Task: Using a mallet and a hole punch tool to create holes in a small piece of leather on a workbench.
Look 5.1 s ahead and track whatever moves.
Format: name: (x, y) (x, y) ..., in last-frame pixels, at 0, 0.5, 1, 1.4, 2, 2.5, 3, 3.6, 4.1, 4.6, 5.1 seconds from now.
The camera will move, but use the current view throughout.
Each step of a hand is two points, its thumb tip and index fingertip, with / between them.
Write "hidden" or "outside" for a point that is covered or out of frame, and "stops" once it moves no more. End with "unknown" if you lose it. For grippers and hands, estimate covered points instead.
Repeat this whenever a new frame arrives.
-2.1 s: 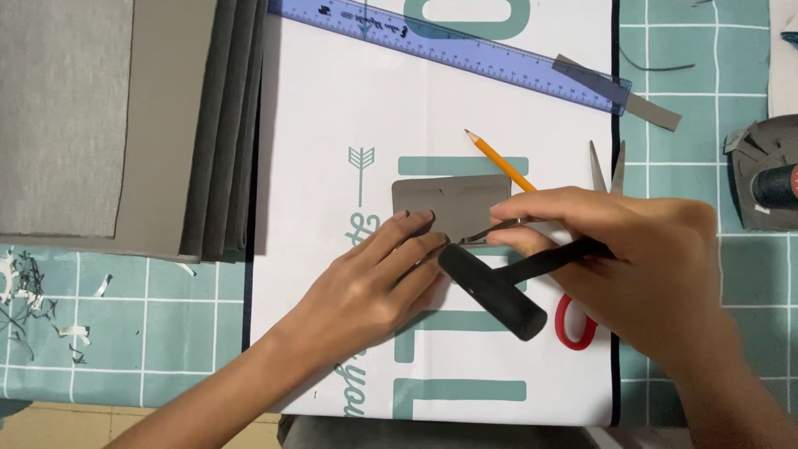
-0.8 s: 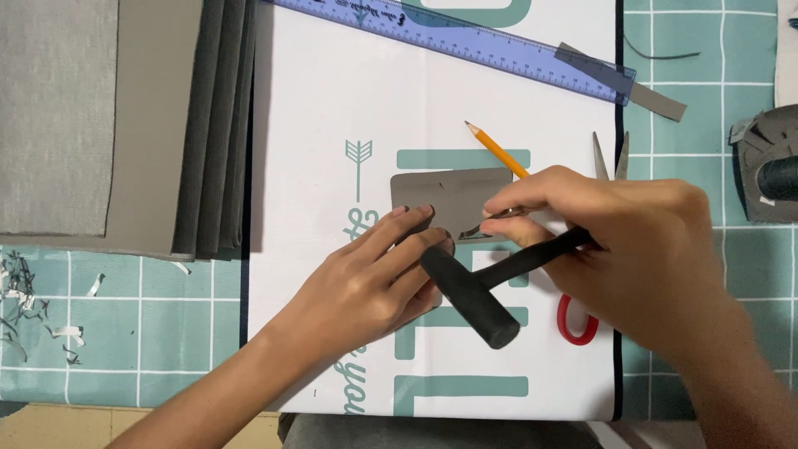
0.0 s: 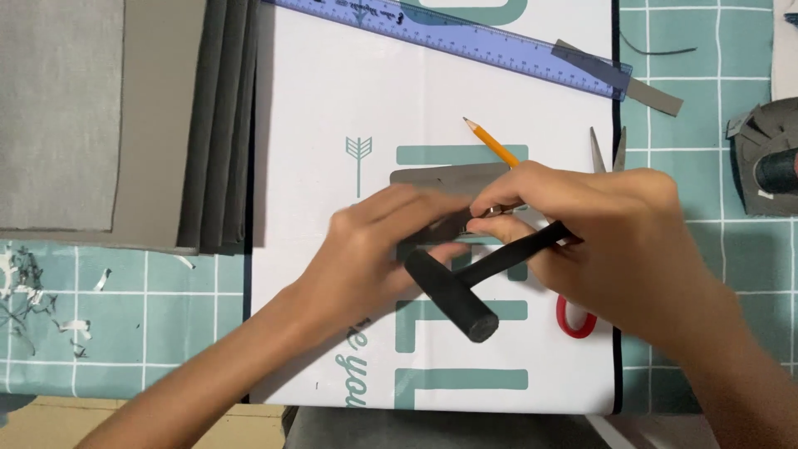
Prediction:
black mallet: (468, 284) (539, 243) (514, 259) (593, 244) (623, 211) (574, 241) (567, 201) (625, 129) (583, 194) (516, 248) (491, 271)
metal pronged hole punch: (489, 215) (494, 216) (496, 213) (505, 217) (510, 212) (490, 220) (494, 214) (508, 201) (495, 212) (497, 205) (481, 216)
left hand: (459, 247)/(465, 217) (472, 231)/(470, 227) (446, 251)/(443, 239) (441, 255)/(438, 243) (435, 256)/(438, 240) (436, 253)/(438, 241) (436, 253)/(440, 240) (435, 254)/(439, 239) (434, 254)/(440, 239) (435, 253)/(440, 241) (439, 256)/(434, 242)
right hand: (488, 221)/(492, 239) (505, 220)/(496, 179) (507, 206)/(504, 210) (533, 211)/(541, 197) (565, 177)/(564, 183) (520, 203)/(531, 193) (518, 193)/(535, 178) (537, 186)/(568, 146) (533, 185)/(538, 177) (502, 197)/(509, 201) (493, 207)/(500, 215)

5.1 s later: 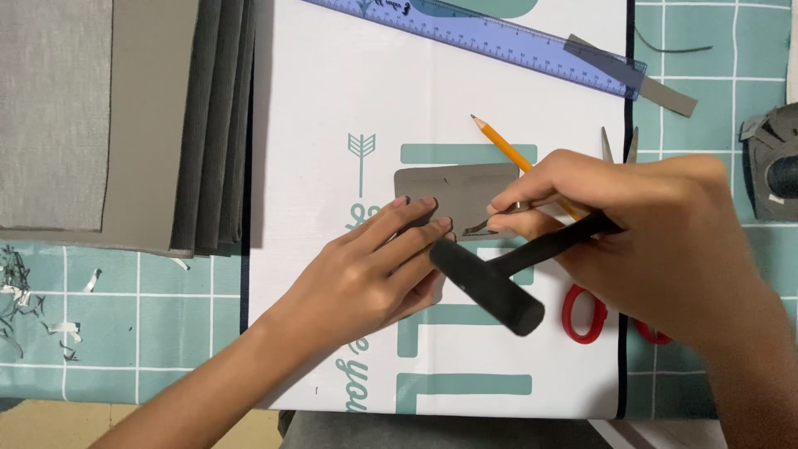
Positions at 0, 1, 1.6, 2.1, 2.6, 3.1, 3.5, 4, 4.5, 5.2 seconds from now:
black mallet: (501, 278) (510, 268) (503, 296) (523, 293) (491, 305) (495, 298) (525, 289) (490, 306) (503, 251) (589, 223)
metal pronged hole punch: (491, 221) (503, 209) (500, 225) (504, 226) (498, 228) (498, 224) (495, 228) (497, 227) (501, 221) (506, 232)
left hand: (445, 259)/(440, 245) (489, 241)/(486, 226) (455, 260)/(452, 246) (449, 251)/(457, 239) (454, 270)/(456, 245) (447, 237)/(463, 225) (436, 234)/(456, 230) (453, 242)/(464, 225) (490, 238)/(482, 228) (493, 245)/(487, 231)
right hand: (505, 211)/(511, 220) (487, 236)/(494, 205) (509, 226)/(514, 233) (525, 215)/(523, 223) (517, 221)/(515, 243) (518, 219)/(517, 240) (517, 211)/(526, 226) (507, 221)/(513, 247) (515, 241)/(503, 180) (646, 243)/(565, 194)

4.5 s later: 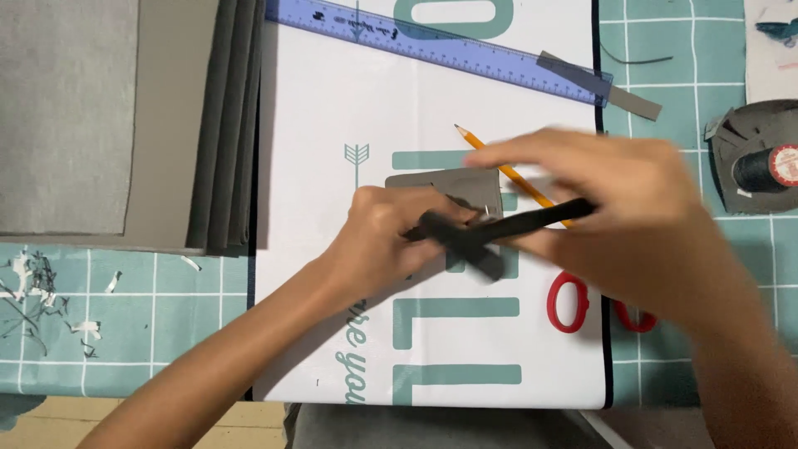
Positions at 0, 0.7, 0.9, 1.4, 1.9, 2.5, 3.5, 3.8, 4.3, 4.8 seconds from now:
black mallet: (480, 238) (549, 207) (544, 195) (525, 196) (733, 121) (582, 200) (673, 139) (753, 188) outside (742, 160)
right hand: (491, 230)/(477, 175) (597, 221)/(527, 183) (570, 223)/(565, 212) (590, 219)/(603, 239) (662, 173)/(642, 153) (634, 298)/(620, 242) (695, 306)/(689, 296) (704, 326)/(686, 315) (708, 318)/(713, 312) (681, 305)/(684, 307)

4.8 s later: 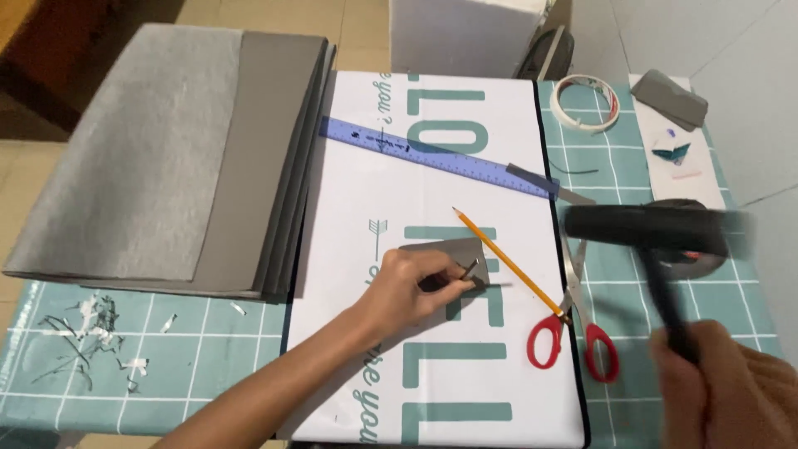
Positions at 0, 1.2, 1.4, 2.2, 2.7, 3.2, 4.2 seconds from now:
black mallet: (651, 242) (693, 239) (629, 238) (515, 271) (456, 263) (448, 311) (440, 270)
metal pronged hole punch: (470, 268) (472, 269) (474, 273) (471, 277) (467, 281) (470, 269) (474, 246)
left hand: (472, 288)/(458, 287) (472, 288)/(455, 289) (472, 289)/(455, 288) (471, 290)/(454, 289) (469, 288)/(450, 291) (469, 286)/(439, 299) (444, 302)/(442, 278)
right hand: (631, 351)/(635, 355) (626, 375)/(634, 366) (615, 366)/(640, 375) (597, 354)/(624, 370) (472, 283)/(465, 265) (468, 273)/(465, 279) (464, 274)/(460, 260)

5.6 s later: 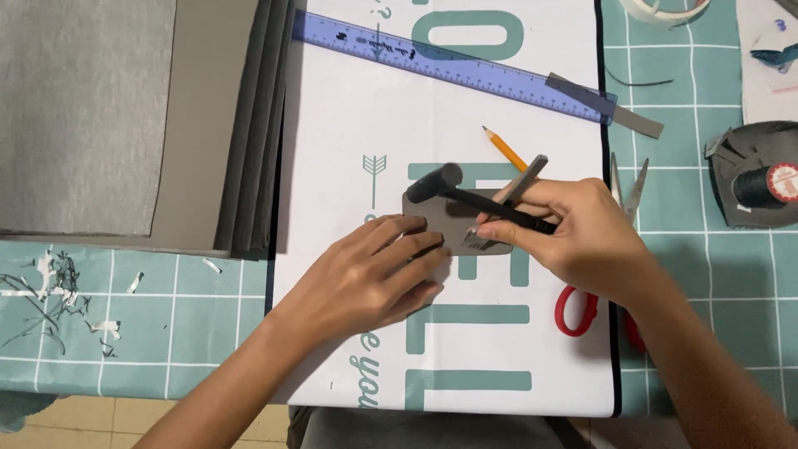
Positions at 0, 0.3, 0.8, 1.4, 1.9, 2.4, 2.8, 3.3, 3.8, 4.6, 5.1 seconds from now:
black mallet: (459, 195) (448, 215) (446, 207) (443, 208) (432, 219) (429, 226) (437, 212) (440, 201) (438, 205) (430, 224) (426, 228)
metal pronged hole punch: (512, 195) (501, 207) (498, 200) (496, 200) (488, 205) (482, 212) (489, 204) (491, 198) (489, 200) (482, 210) (478, 213)
right hand: (480, 231)/(477, 224) (472, 243)/(474, 245) (469, 238)/(467, 228) (469, 238)/(465, 228) (465, 246)/(465, 235) (462, 252)/(462, 232) (468, 246)/(464, 224) (465, 234)/(464, 228) (464, 235)/(464, 231) (459, 248)/(460, 240) (458, 253)/(460, 232)

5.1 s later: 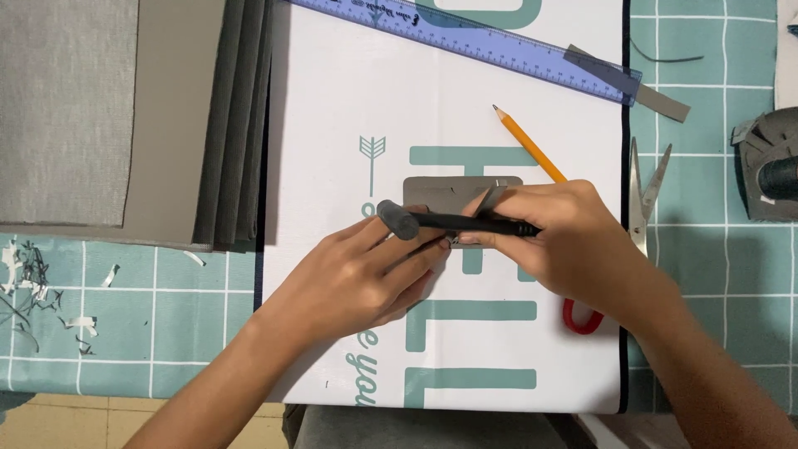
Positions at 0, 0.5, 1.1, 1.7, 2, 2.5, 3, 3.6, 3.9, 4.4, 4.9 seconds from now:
black mallet: (429, 220) (433, 213) (433, 213) (425, 225) (425, 238) (502, 169) (482, 194) (522, 221) (533, 209) (547, 219) (532, 209)
metal pronged hole punch: (486, 203) (488, 200) (488, 202) (484, 210) (482, 226) (476, 236) (487, 227) (478, 235) stops
left hand: (433, 261)/(440, 246) (436, 261)/(444, 247) (435, 260)/(442, 249) (430, 253)/(441, 237) (459, 247)/(473, 216) (460, 243)/(462, 230) (480, 244)/(483, 233) (477, 248)/(475, 234) stops
right hand: (463, 247)/(466, 224) (463, 242)/(474, 215) (464, 245)/(470, 220) (462, 252)/(466, 221) (468, 244)/(465, 219) (482, 233)/(496, 205) (479, 249)/(495, 208) (699, 256)/(611, 205) (644, 261)/(587, 208) (669, 315)/(649, 257) (647, 322)/(650, 292)

